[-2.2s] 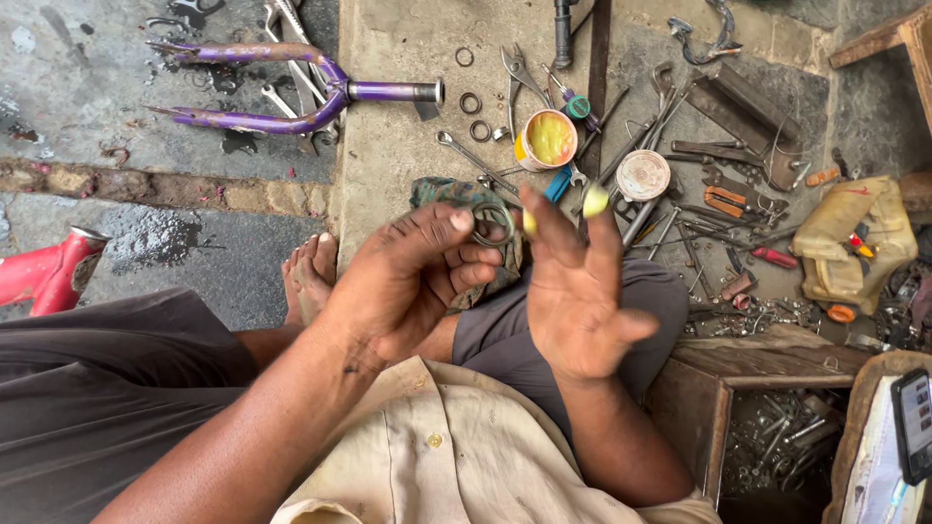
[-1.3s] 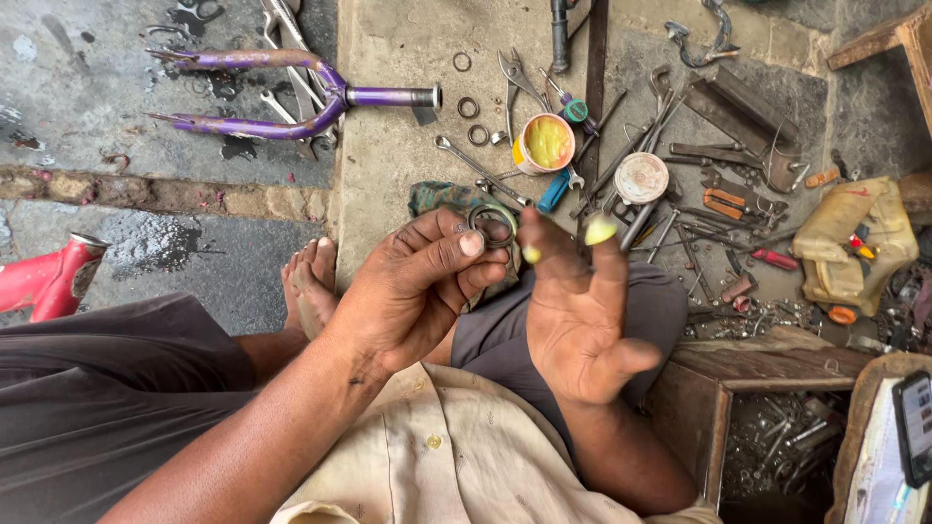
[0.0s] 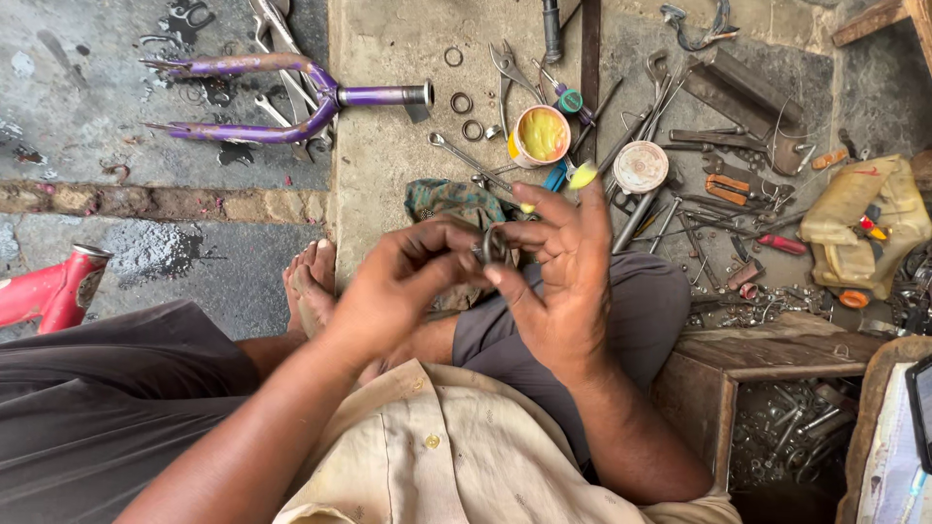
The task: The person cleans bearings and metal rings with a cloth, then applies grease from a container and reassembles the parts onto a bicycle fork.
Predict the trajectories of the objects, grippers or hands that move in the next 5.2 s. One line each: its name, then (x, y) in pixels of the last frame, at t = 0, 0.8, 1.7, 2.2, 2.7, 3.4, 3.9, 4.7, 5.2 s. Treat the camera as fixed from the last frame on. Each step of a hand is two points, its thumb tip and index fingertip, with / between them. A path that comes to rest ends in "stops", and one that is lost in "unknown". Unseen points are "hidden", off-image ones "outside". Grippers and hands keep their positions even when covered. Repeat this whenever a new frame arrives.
metal bearing ring: (491, 245) (484, 263) (497, 249) (480, 230) (486, 237) (488, 238) (482, 244) (408, 190) (386, 174)
left hand: (475, 262)/(479, 258) (449, 241)/(473, 253) (459, 252)/(471, 254) (454, 248)/(453, 246) (464, 257)/(458, 251) (475, 271)/(474, 249) (441, 236)/(460, 243) (377, 185)/(385, 189) (370, 164)/(362, 178)
right hand: (494, 268)/(588, 179) (641, 296)/(571, 198) (650, 314)/(594, 202) (608, 368)/(600, 210) (621, 318)/(586, 193) (488, 258)/(586, 176) (541, 359)/(560, 218) (634, 276)/(593, 177) (629, 170)/(600, 122)

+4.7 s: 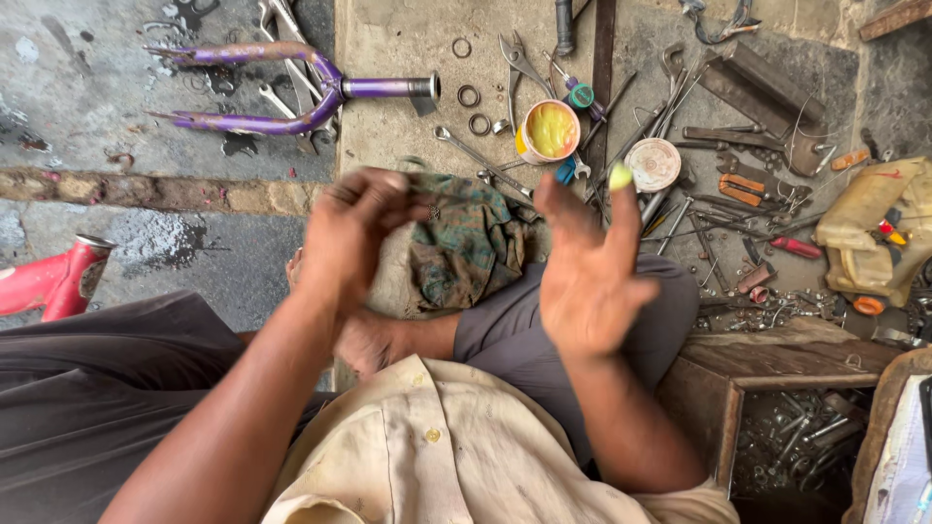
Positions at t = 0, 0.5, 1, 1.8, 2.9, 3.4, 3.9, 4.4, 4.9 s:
metal bearing ring: (421, 192) (399, 174) stops
metal bearing ring: (479, 124) (479, 124) (483, 147) (490, 197) (491, 225) (488, 205) (489, 187) (499, 192) (496, 184)
left hand: (389, 186)/(397, 189) (382, 160)/(374, 175) (488, 141)/(482, 118) (462, 179)/(487, 194) (460, 200)/(483, 211) (456, 186)/(481, 197) (451, 175)/(471, 185) (462, 188)/(479, 191) (463, 185)/(474, 190)
right hand: (652, 293)/(612, 187) (650, 180)/(621, 128) (656, 161)/(628, 117) (621, 272)/(574, 157) (585, 311)/(531, 222) (638, 231)/(546, 161) (638, 289)/(578, 166) (583, 329)/(596, 182) (649, 294)/(588, 168)

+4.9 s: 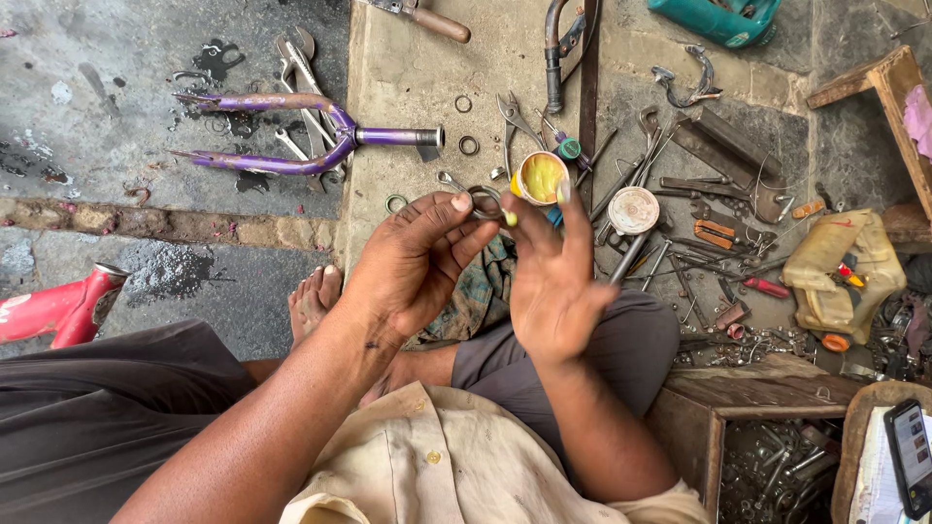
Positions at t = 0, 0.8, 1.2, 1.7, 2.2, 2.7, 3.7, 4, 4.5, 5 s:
metal bearing ring: (485, 204) (484, 228) (483, 226) (483, 216) (492, 211) (490, 205) (482, 234) (488, 238) (485, 214) (492, 222)
left hand: (457, 204)/(466, 209) (456, 219)/(471, 224) (446, 212)/(466, 214) (448, 209)/(465, 212) (458, 215)/(468, 220) (465, 215)/(467, 218) (450, 217)/(471, 223) (457, 221)/(480, 230) (449, 209)/(468, 215) (457, 218)/(469, 225)
right hand: (620, 291)/(564, 188) (519, 269)/(585, 177) (557, 329)/(560, 205) (615, 278)/(558, 186) (552, 330)/(573, 205) (607, 310)/(574, 193) (573, 314)/(555, 197) (610, 306)/(575, 201) (605, 328)/(576, 212) (588, 317)/(589, 208)

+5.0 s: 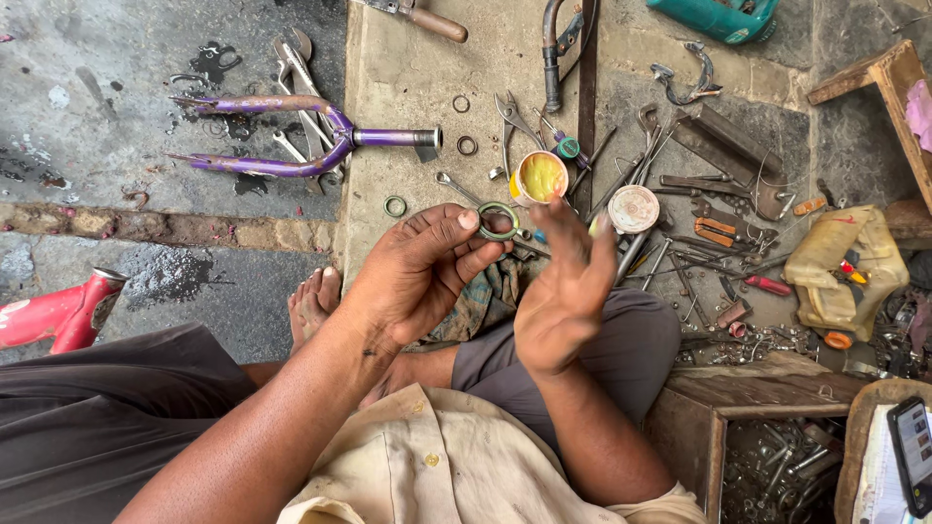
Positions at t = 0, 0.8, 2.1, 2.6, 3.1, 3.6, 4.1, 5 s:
metal bearing ring: (497, 221) (373, 187) (404, 185) stops
metal bearing ring: (467, 146) (467, 146) hidden (497, 207) (500, 233) (514, 246) (521, 262) (523, 277)
left hand: (461, 217)/(474, 224) (373, 187)/(374, 193) (472, 162)/(466, 153) (470, 187)/(491, 204) (483, 203)/(499, 224) (498, 211)/(518, 238) (510, 227)/(528, 251) (521, 239)/(535, 264)
right hand: (593, 318)/(595, 208) (622, 241)/(610, 171) (648, 202)/(617, 156) (614, 264)/(572, 174) (580, 316)/(563, 220) (608, 305)/(541, 237) (637, 322)/(568, 244) (662, 264)/(555, 266)

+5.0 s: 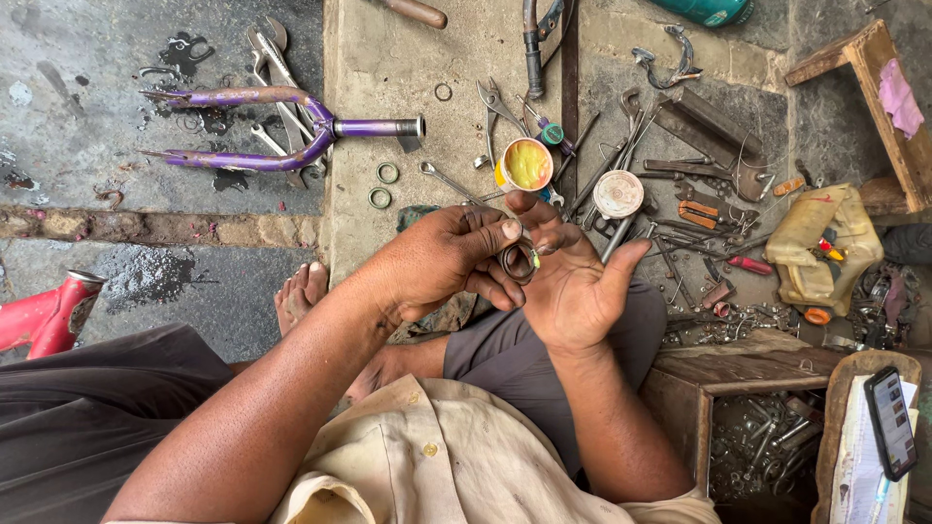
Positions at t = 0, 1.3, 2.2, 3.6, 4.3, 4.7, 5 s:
metal bearing ring: (518, 259) (516, 259) (526, 243) (542, 235) (538, 222) (475, 185) (454, 164)
left hand: (513, 223)/(526, 248) (507, 222)/(523, 248) (505, 214)/(521, 236) (510, 218)/(529, 228) (508, 219)/(521, 223) (466, 182)/(467, 184) (437, 165)/(439, 169)
right hand: (651, 244)/(547, 249) (652, 241)/(535, 249) (633, 313)/(555, 237) (638, 311)/(568, 230) (587, 306)/(579, 196) (569, 190)/(581, 155) (548, 197)/(542, 148)

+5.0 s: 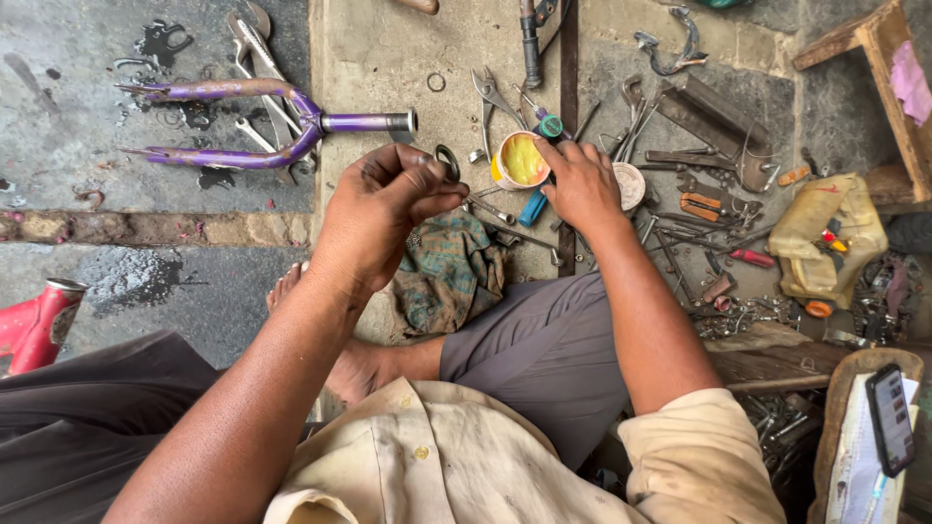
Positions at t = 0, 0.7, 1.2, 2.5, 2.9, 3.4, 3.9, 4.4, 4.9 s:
metal bearing ring: (447, 163) (446, 168) (499, 210) (511, 212) (525, 215) (521, 206) (480, 171) (454, 169) (472, 181)
left hand: (430, 165)/(431, 168) (431, 163)/(437, 174) (471, 197)/(486, 206) (478, 197)/(499, 208) (489, 207)/(507, 215) (489, 206)/(502, 211) (459, 180)/(458, 183) (449, 174)/(443, 175) (455, 173)/(464, 183)
right hand: (546, 191)/(540, 139) (541, 181)/(538, 160) (602, 236)/(536, 203) (646, 334)/(585, 224) (603, 346)/(613, 213) (638, 328)/(616, 201) (545, 216)/(582, 161) (511, 190)/(507, 160) (541, 195)/(538, 153)

